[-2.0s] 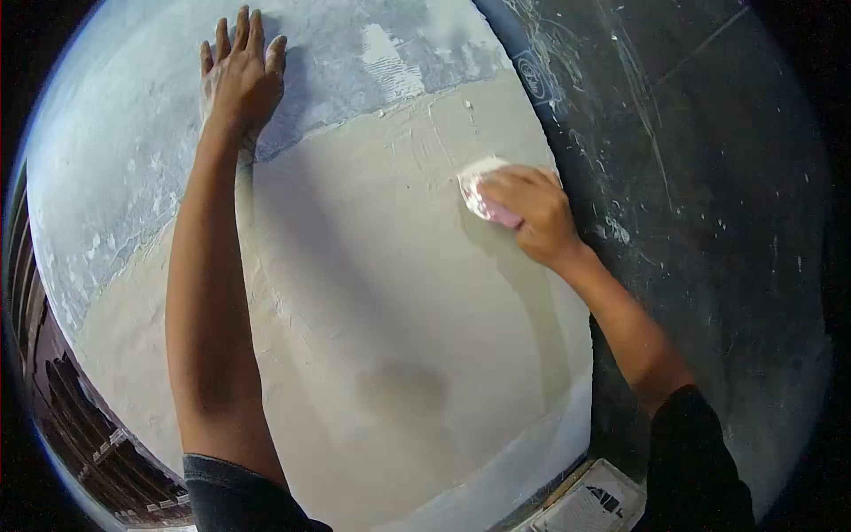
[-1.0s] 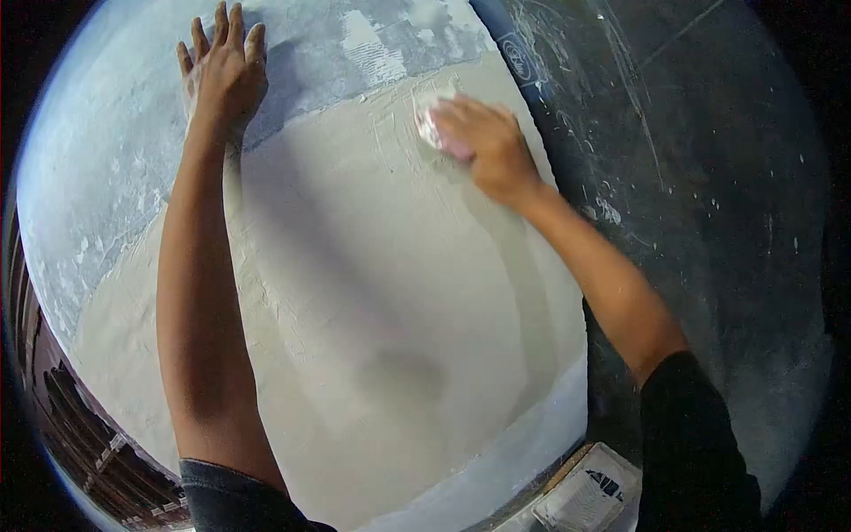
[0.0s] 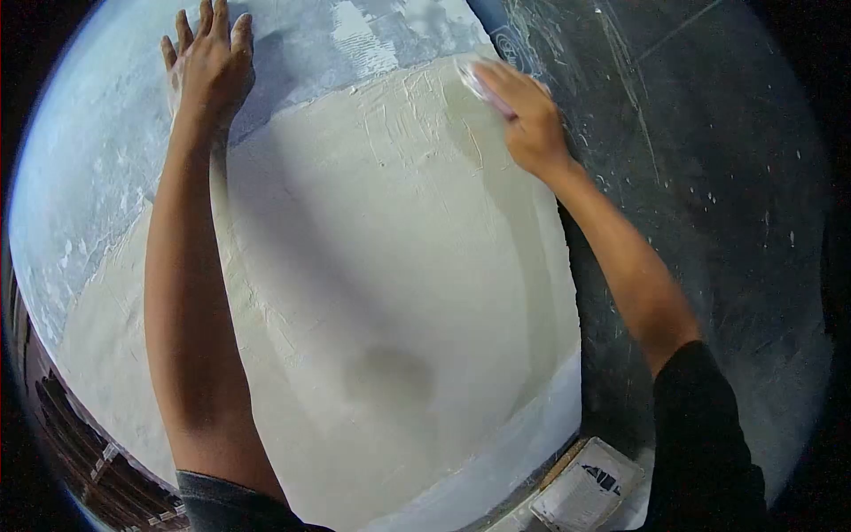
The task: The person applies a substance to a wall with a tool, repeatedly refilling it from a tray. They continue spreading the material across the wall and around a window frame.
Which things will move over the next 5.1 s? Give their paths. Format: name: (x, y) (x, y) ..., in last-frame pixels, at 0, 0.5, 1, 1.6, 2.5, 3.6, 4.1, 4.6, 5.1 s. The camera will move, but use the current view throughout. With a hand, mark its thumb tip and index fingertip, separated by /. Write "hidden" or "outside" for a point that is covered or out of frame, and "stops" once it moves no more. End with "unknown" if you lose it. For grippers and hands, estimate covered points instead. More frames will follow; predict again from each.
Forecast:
pink plastic putty scraper: (484, 86) (492, 142) (524, 236) (534, 216) (498, 69) (479, 203) (497, 259) (488, 207) (492, 87)
right hand: (504, 103)/(476, 72) (507, 155)/(484, 122) (533, 248)/(517, 228) (539, 224)/(528, 198) (521, 88)/(495, 55) (491, 214)/(470, 185) (503, 275)/(488, 253) (497, 222)/(484, 196) (515, 99)/(495, 71)

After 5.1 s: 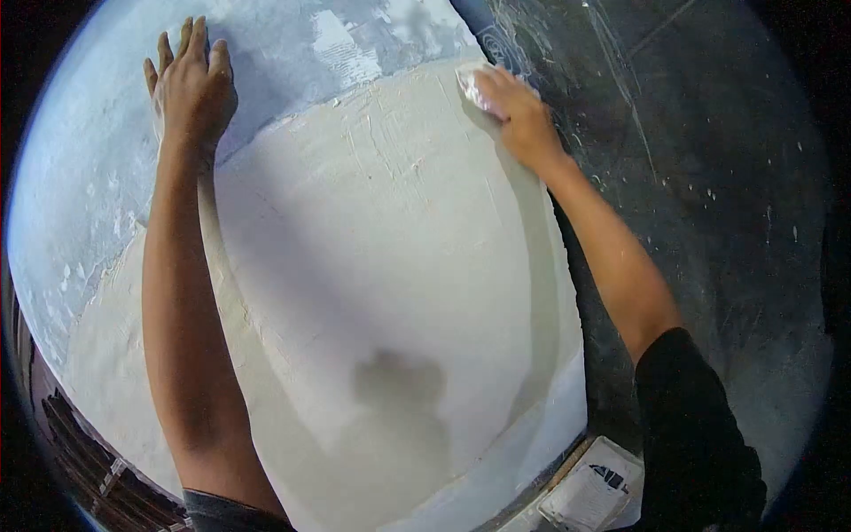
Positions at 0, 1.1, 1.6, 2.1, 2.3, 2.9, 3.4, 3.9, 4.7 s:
pink plastic putty scraper: (480, 90) (601, 419) (619, 509) (616, 482) (613, 479) (624, 510) (629, 496) (635, 484) (634, 509)
left hand: (217, 44)/(200, 15) (231, 52)/(215, 18) (576, 473)/(570, 443) (583, 503)/(582, 477) stops
right hand: (505, 101)/(482, 74) (606, 431)/(597, 414) (618, 509)/(619, 502) (621, 476)/(623, 474) (617, 474)/(616, 472) (627, 519)/(620, 509) (629, 506)/(620, 495) (639, 495)/(629, 485) (634, 523)/(625, 508)

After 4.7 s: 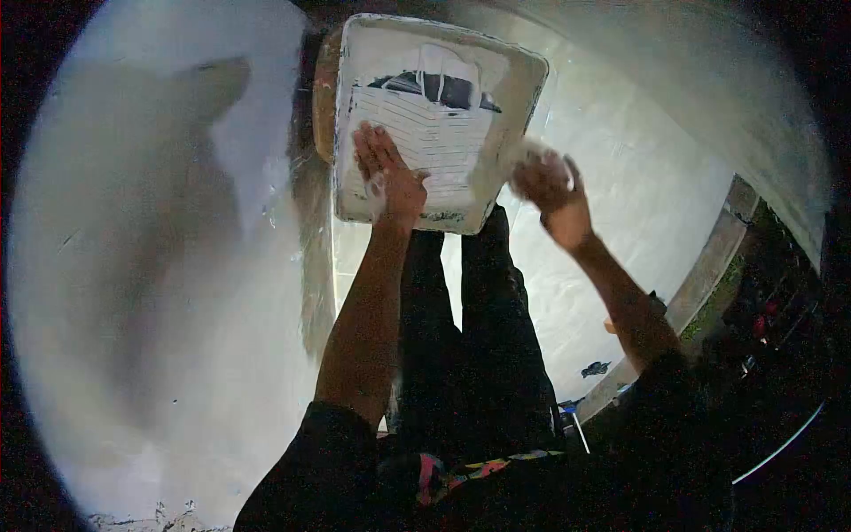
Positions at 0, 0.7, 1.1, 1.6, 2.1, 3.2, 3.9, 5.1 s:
pink plastic putty scraper: (533, 168) (557, 143) (537, 107) (432, 72) (414, 71) (474, 161) outside hidden
right hand: (549, 195)/(515, 170) (565, 153)/(563, 143) (553, 146)/(533, 108) (442, 104)/(426, 71) (420, 97)/(403, 70) (480, 160)/(473, 140) unknown

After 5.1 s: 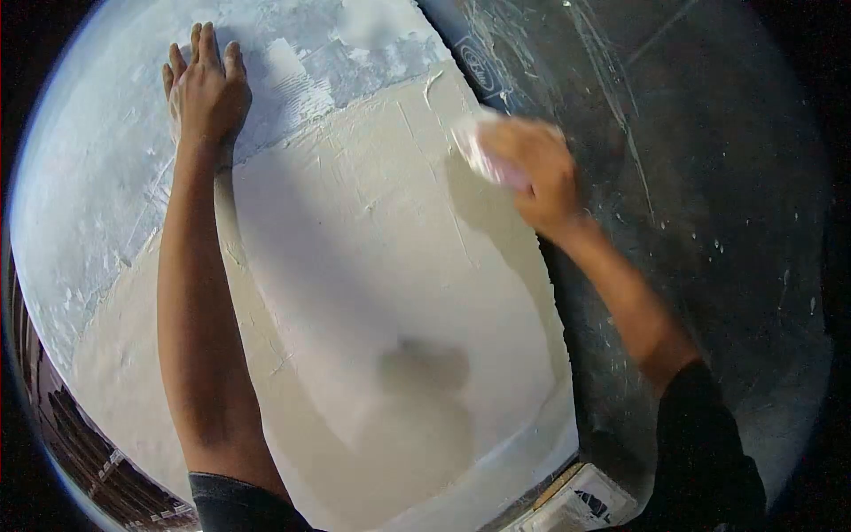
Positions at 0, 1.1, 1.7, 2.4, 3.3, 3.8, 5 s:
pink plastic putty scraper: (489, 150) (497, 196) (527, 247) (492, 178) (442, 92) (498, 172) (465, 295)
right hand: (513, 162)/(483, 142) (514, 208)/(485, 184) (542, 265)/(519, 241) (507, 199)/(481, 173) (464, 103)/(435, 69) (512, 189)/(495, 158) (477, 308)/(457, 282)

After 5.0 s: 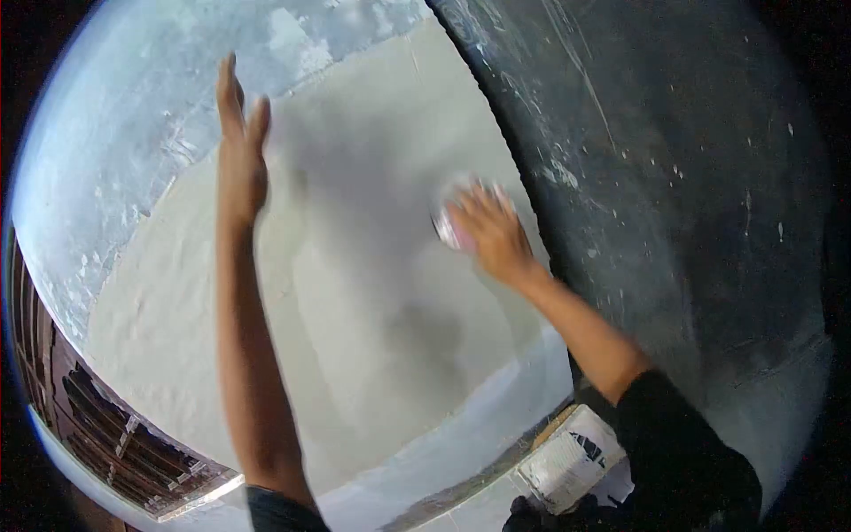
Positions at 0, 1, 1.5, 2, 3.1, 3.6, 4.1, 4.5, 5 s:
pink plastic putty scraper: (456, 217) (595, 436) (577, 432) (571, 432) (559, 444) (535, 444) (537, 459) (476, 491) outside
left hand: (264, 93)/(229, 59) (567, 470)/(549, 446) (570, 473)/(550, 447) (570, 473)/(550, 447) (507, 493)/(493, 470) (494, 491)/(466, 476) (405, 521)/(389, 501) (303, 499)/(307, 483) (306, 499)/(324, 499)
right hand: (468, 229)/(449, 204) (593, 435)/(591, 431) (574, 442)/(576, 431) (569, 439)/(570, 428) (563, 451)/(557, 437) (543, 443)/(530, 433) (547, 461)/(535, 444) (482, 499)/(476, 474) outside/(432, 519)

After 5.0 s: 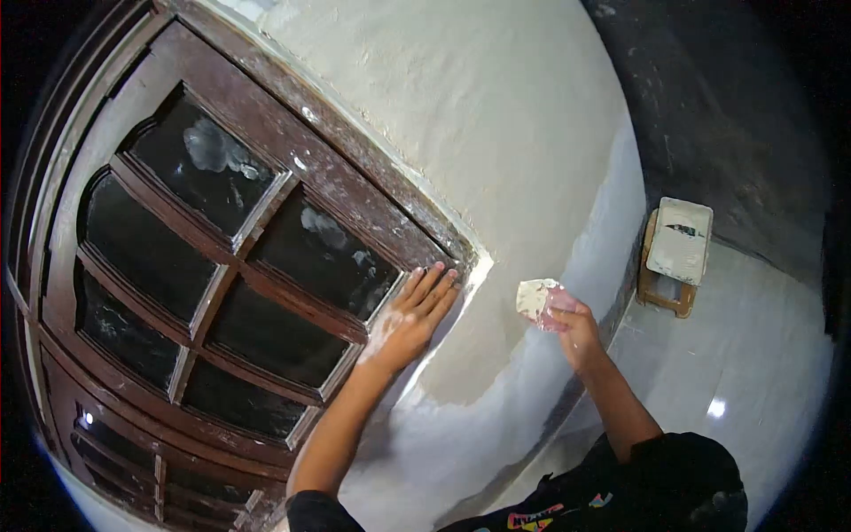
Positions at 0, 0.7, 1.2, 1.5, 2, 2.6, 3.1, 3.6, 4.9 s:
pink plastic putty scraper: (545, 303) (569, 317) (550, 296) (514, 324) (502, 339) (528, 295) (530, 294) (525, 289) (484, 365)
left hand: (432, 312)/(455, 286) (466, 318)/(489, 292) stops
right hand: (552, 310)/(541, 288) (570, 327)/(568, 306) (549, 301)/(545, 281) (530, 347)/(518, 317) (517, 355)/(509, 329) (531, 316)/(533, 287) (528, 320)/(530, 290) (524, 321)/(526, 287) (488, 388)/(483, 362)

